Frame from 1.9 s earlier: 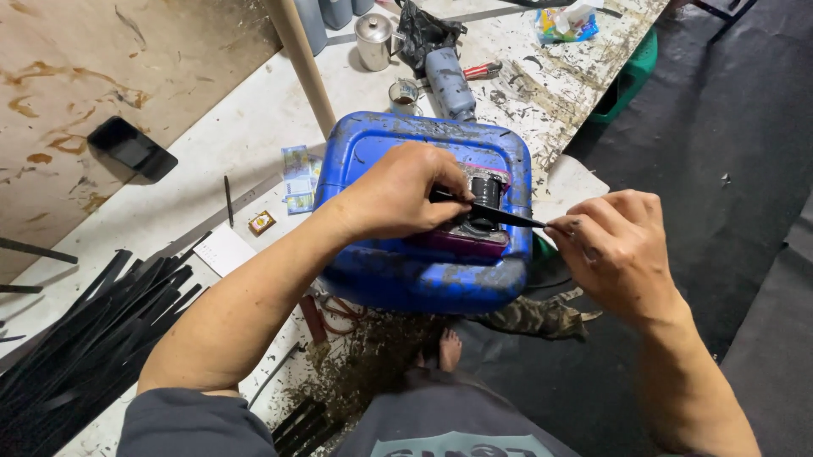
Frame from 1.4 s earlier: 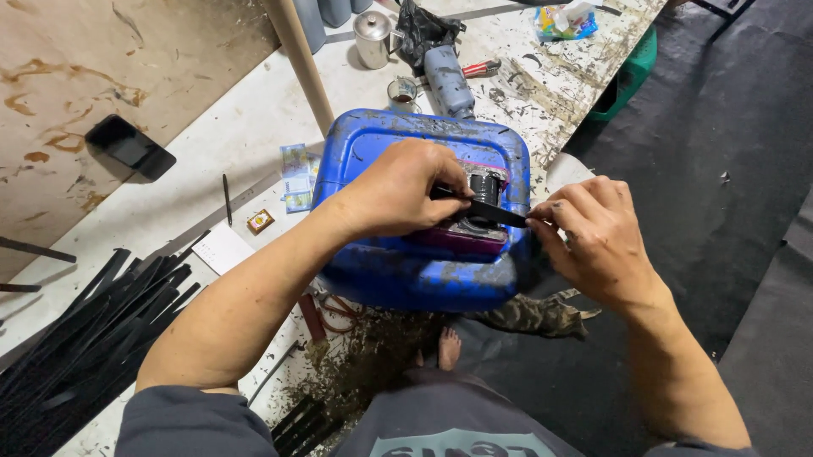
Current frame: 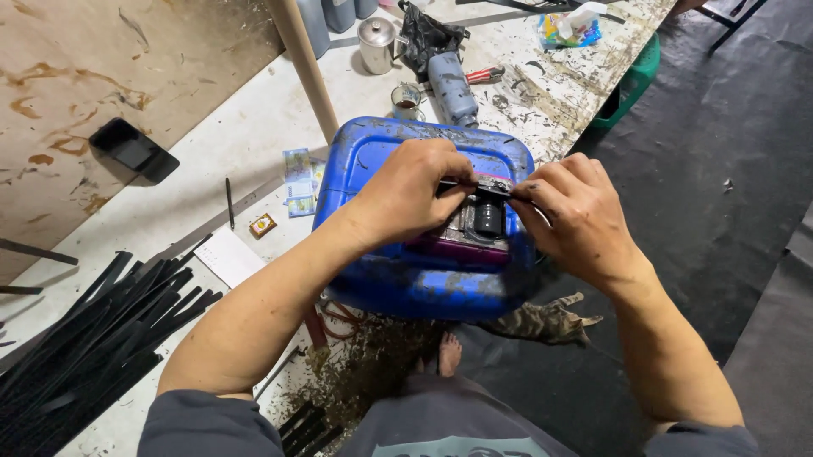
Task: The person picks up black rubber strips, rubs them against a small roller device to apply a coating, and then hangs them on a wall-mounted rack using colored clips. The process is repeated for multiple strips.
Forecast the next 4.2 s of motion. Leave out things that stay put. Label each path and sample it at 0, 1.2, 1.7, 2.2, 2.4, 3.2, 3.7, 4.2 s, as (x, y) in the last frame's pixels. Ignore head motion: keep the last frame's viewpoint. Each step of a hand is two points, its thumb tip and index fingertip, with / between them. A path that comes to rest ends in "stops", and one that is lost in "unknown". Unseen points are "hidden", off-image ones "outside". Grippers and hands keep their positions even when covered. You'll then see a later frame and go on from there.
black rubber strip: (498, 190) (572, 209) (592, 216) (586, 290) (560, 315) outside outside outside
left hand: (462, 192)/(471, 187) (472, 197)/(524, 193) (503, 197)/(554, 181) (541, 274)/(504, 318) (527, 314)/(521, 341) outside outside outside
right hand: (517, 195)/(519, 194) (598, 213)/(613, 219) (618, 228)/(633, 231) (611, 293)/(622, 310) (591, 319)/(610, 336) outside outside outside

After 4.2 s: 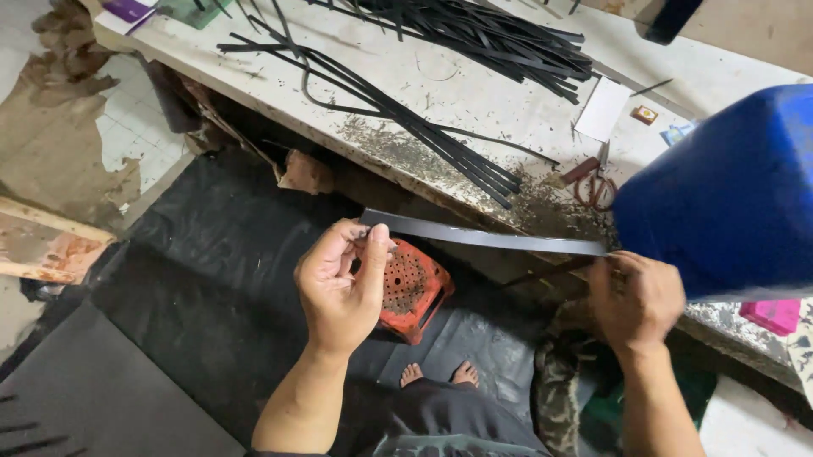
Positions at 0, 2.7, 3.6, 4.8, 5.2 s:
black rubber strip: (521, 242) outside hidden hidden hidden
left hand: (381, 233)/(382, 245) outside unknown
right hand: (608, 254)/(610, 259) outside outside unknown

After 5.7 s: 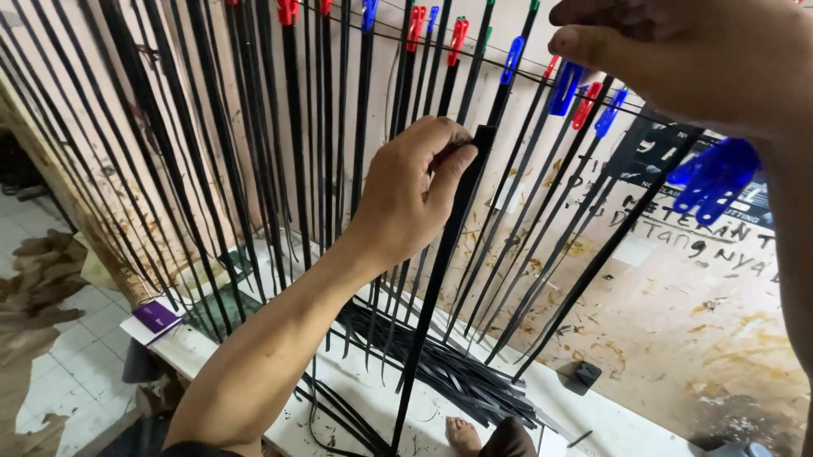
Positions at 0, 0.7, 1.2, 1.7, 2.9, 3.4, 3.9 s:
black rubber strip: (431, 289) (429, 281) (434, 271) (437, 273) (353, 244) (349, 254) (348, 265)
blue plastic clip: (567, 85) (506, 79) (503, 81) (505, 78) (371, 36) stops
left hand: (471, 154)/(472, 150) (476, 140)/(475, 137) (482, 124)/(481, 116) (483, 122)/(484, 124) (354, 209)/(356, 180) (358, 211)/(355, 178) (351, 214)/(346, 178)
right hand: (563, 44)/(561, 16) (507, 35)/(511, 34) (504, 38)/(509, 30) (505, 37)/(516, 18) outside unknown

